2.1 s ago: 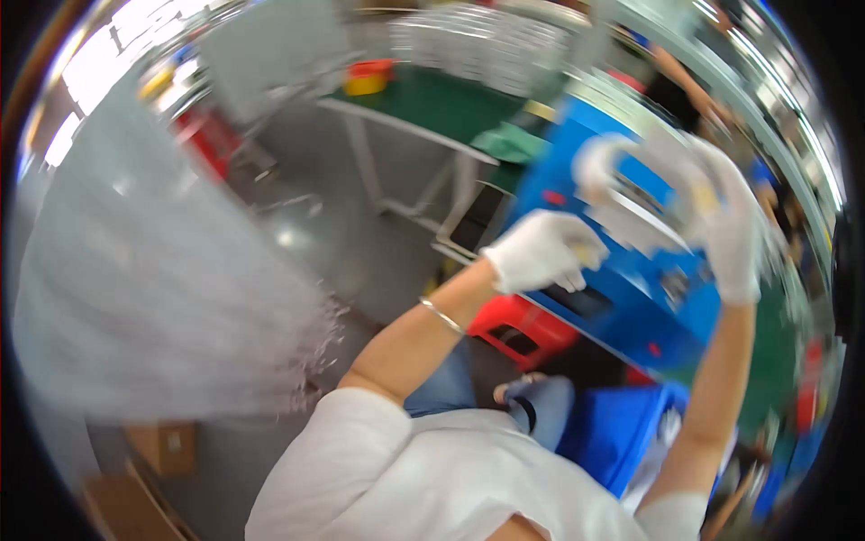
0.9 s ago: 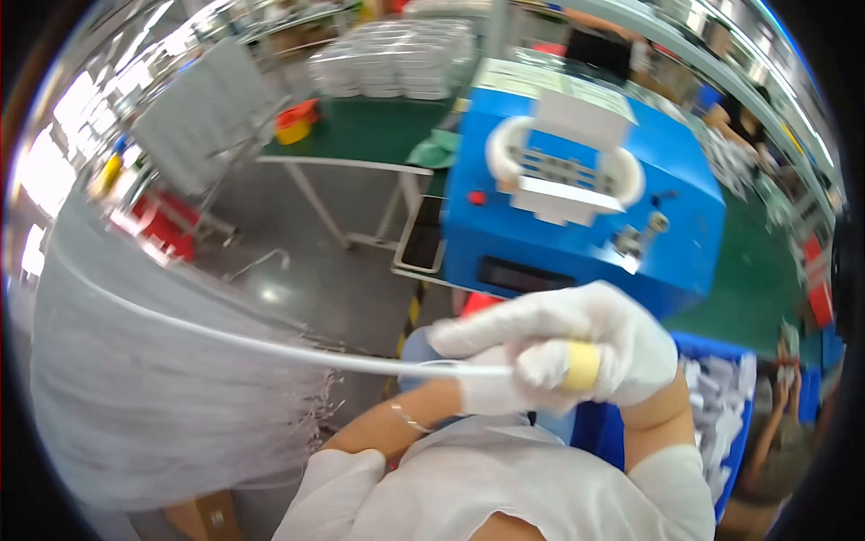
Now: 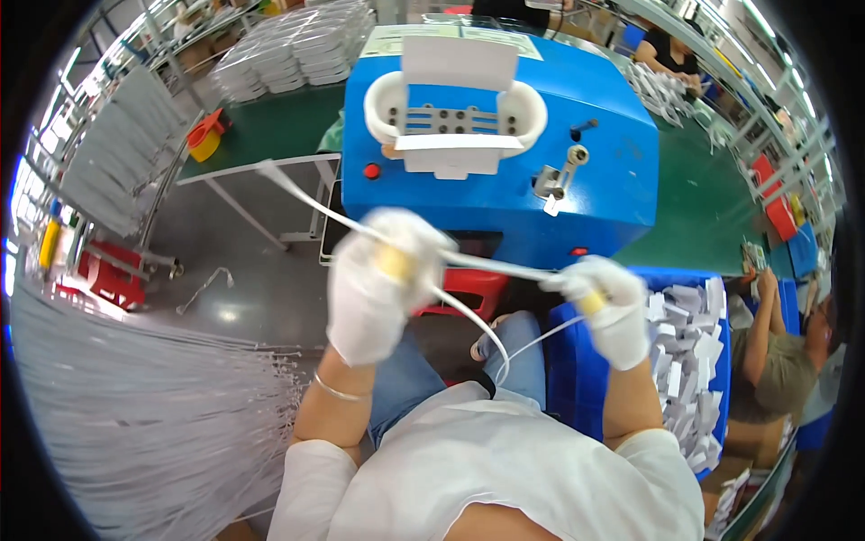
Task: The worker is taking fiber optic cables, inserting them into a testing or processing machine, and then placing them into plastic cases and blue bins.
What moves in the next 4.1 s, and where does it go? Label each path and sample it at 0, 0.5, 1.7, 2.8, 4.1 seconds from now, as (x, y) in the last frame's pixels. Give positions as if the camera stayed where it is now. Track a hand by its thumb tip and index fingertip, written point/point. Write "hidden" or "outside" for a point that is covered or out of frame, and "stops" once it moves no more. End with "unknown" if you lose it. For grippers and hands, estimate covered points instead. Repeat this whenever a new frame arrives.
white cable: (547, 279) (678, 286) (695, 250) (612, 180) (437, 119)
left hand: (408, 230)/(428, 246) (362, 128)/(366, 132) (311, 254)/(296, 216) (464, 370)/(475, 355) (384, 55)/(401, 47)
right hand: (568, 285)/(557, 286) (691, 240)/(682, 252) (700, 169)/(693, 182) (653, 195)/(649, 216) (511, 32)/(504, 15)

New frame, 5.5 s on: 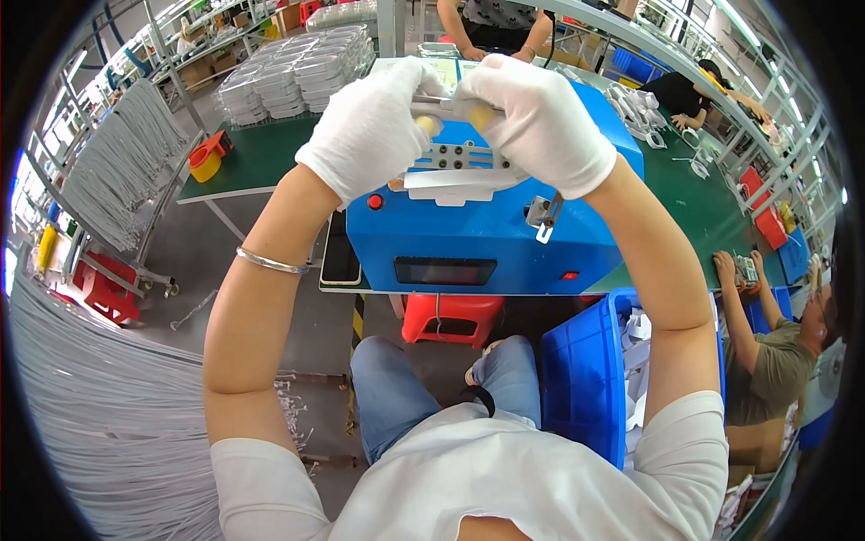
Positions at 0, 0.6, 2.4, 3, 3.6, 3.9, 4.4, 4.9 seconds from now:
white cable: (446, 146) (443, 144) (668, 228) stops
white cardboard sleeve: (449, 151) (444, 150) (668, 226) stops
white cardboard sleeve: hidden hidden hidden (694, 303) (599, 336) (547, 224) (464, 150) (466, 148)
left hand: (428, 115)/(430, 92) (401, 112)/(395, 92) (398, 297)/(381, 249) (418, 296)/(411, 261) (547, 333)/(552, 301) (468, 212)/(477, 195) (401, 110)/(403, 104) (404, 111)/(402, 108)
right hand: (478, 111)/(463, 99) (449, 106)/(470, 114) (674, 292)/(680, 284) (704, 324)/(703, 325) (572, 352)/(543, 373) (565, 324)/(519, 349) (541, 138)/(532, 114) (544, 132)/(532, 117)

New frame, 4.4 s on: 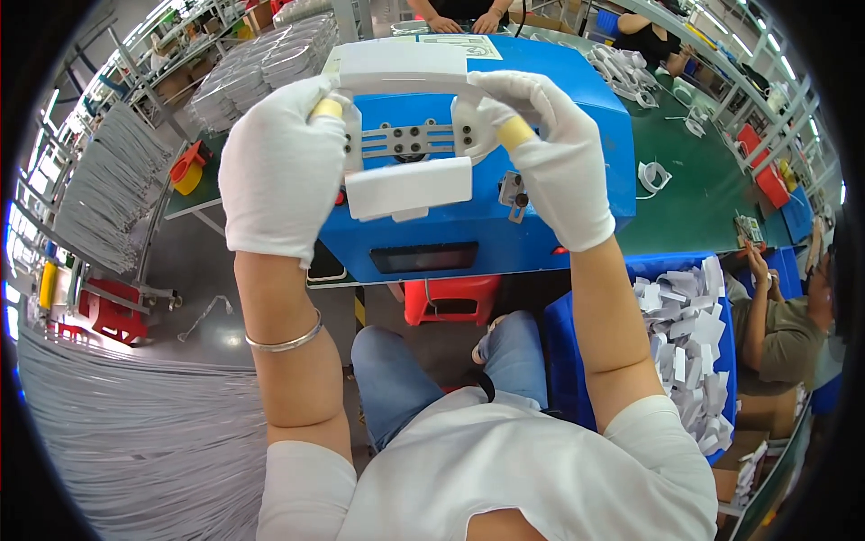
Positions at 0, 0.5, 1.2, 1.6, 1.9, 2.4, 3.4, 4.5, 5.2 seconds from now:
white cable: hidden hidden hidden hidden hidden (62, 373) (592, 238) (616, 223) (637, 213)
white cardboard sleeve: (407, 131) (410, 129) (405, 122) (382, 147) (384, 130) stops
left hand: (334, 101)/(340, 93) (338, 101)/(341, 98) (407, 183)/(422, 177) (343, 245)/(346, 230) (99, 358)/(87, 367) (117, 398)/(125, 381) (218, 351)/(235, 366) (334, 159)/(330, 155) (359, 498)/(345, 482)
right hand: (491, 105)/(480, 80) (494, 97)/(481, 83) (421, 76)/(431, 75) (427, 178)/(376, 153) (452, 160)/(413, 138) (385, 203)/(361, 149) (612, 241)/(615, 218) (620, 191)/(618, 192) (623, 131)/(619, 136)

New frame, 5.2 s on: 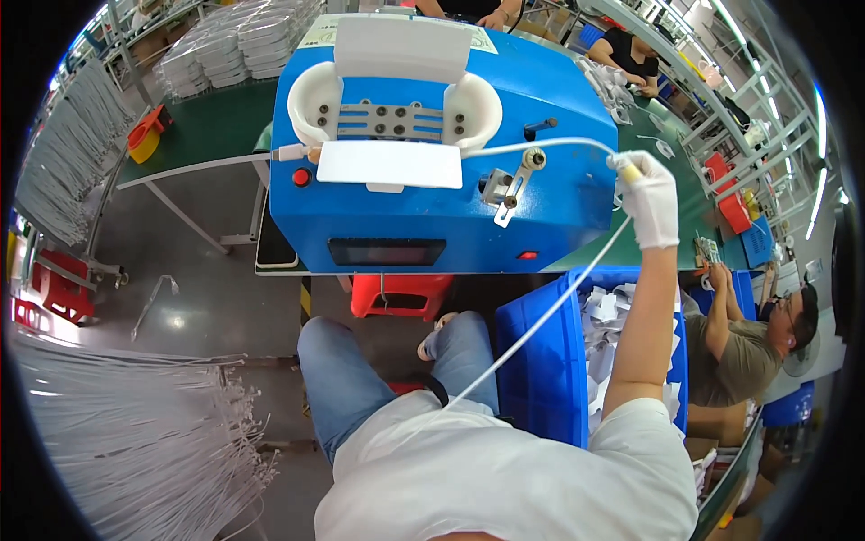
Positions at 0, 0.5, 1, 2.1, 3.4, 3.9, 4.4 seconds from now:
white cable: (615, 237) (626, 265) (639, 272) (559, 185) (399, 111) (387, 109) (391, 102)
left hand: (305, 494)/(290, 476) (290, 503)/(289, 507) (286, 421)/(269, 425) (470, 395)/(477, 377) (433, 16)/(472, 27) (298, 75)/(316, 63) (327, 57)/(348, 37)
right hand: (620, 156)/(614, 160) (647, 157)/(638, 160) (654, 198)/(648, 208) (596, 222)/(593, 252) (471, 6)/outside (472, 83)/(456, 67) (460, 81)/(451, 66)

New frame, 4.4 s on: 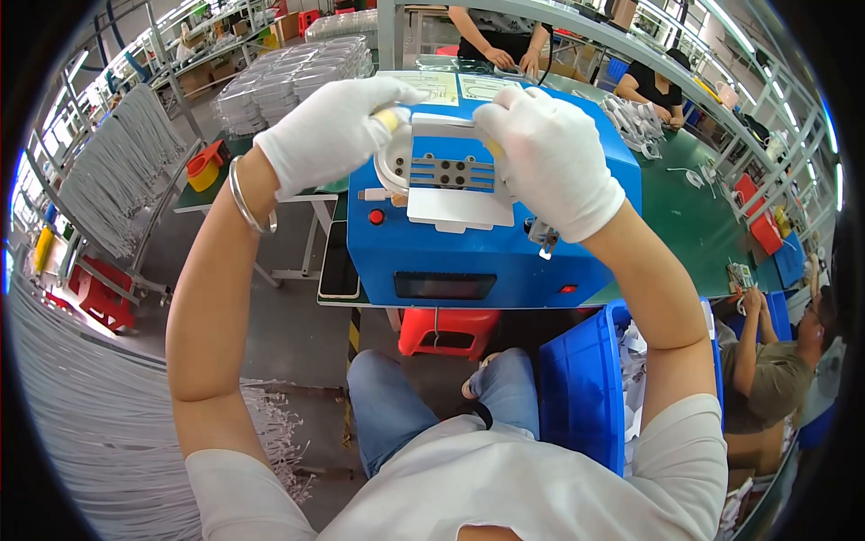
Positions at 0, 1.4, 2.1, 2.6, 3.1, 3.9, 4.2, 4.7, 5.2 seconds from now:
white cable: (443, 156) (466, 155) (459, 150) (456, 154) (658, 89) (640, 252) stops
white cardboard sleeve: (453, 170) (464, 172) (459, 165) (461, 170) (626, 59) (640, 243) stops
white cardboard sleeve: hidden hidden hidden hidden hidden hidden (691, 298) (558, 229) (512, 158)
left hand: (398, 120)/(412, 103) (428, 144)/(443, 107) (431, 136)/(429, 118) (371, 185)/(371, 152) (502, 355)/(425, 179) (413, 333)/(406, 314) (450, 342)/(449, 330) (485, 217)/(499, 184) (429, 148)/(443, 121)
right hand: (503, 141)/(495, 129) (480, 134)/(472, 123) (447, 122)/(458, 122) (487, 107)/(457, 114) (640, 95)/(626, 81) (665, 322)/(675, 311) (701, 305)/(701, 305) (584, 262)/(567, 265) (607, 156)/(591, 136)

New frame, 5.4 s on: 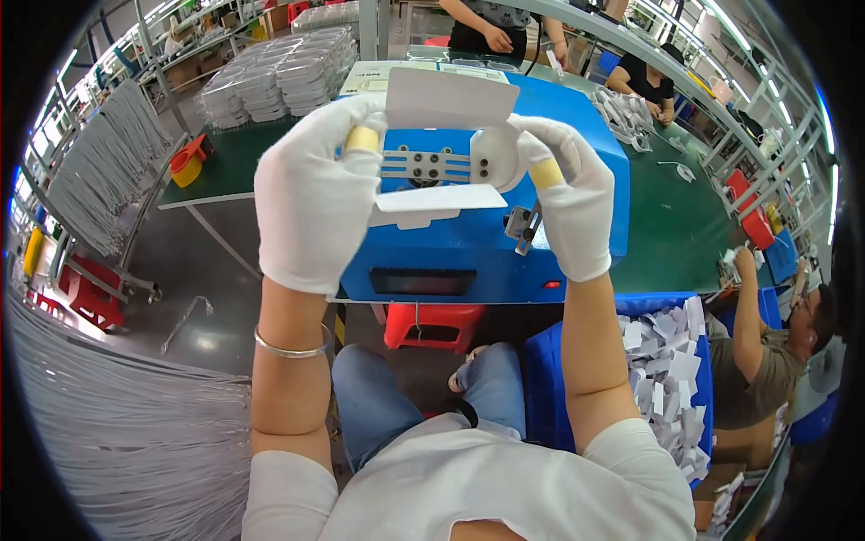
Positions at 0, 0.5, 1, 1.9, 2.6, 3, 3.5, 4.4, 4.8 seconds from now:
white cable: hidden hidden hidden (224, 292) (566, 286) (487, 340) (622, 308) (645, 295) (671, 277)
left hand: (368, 130)/(377, 105) (360, 192)/(363, 196) (297, 227)/(295, 217) (444, 376)/(449, 372) (142, 376)/(177, 389) (363, 292)/(396, 315) (342, 172)/(347, 177) (277, 231)/(252, 186) (322, 318)/(322, 284)
right hand: (524, 138)/(519, 124) (508, 118)/(501, 104) (575, 184)/(566, 152) (394, 338)/(373, 299) (651, 285)/(640, 271) (532, 339)/(521, 327) (630, 268)/(626, 272) (639, 178)/(638, 182) (668, 208)/(664, 215)

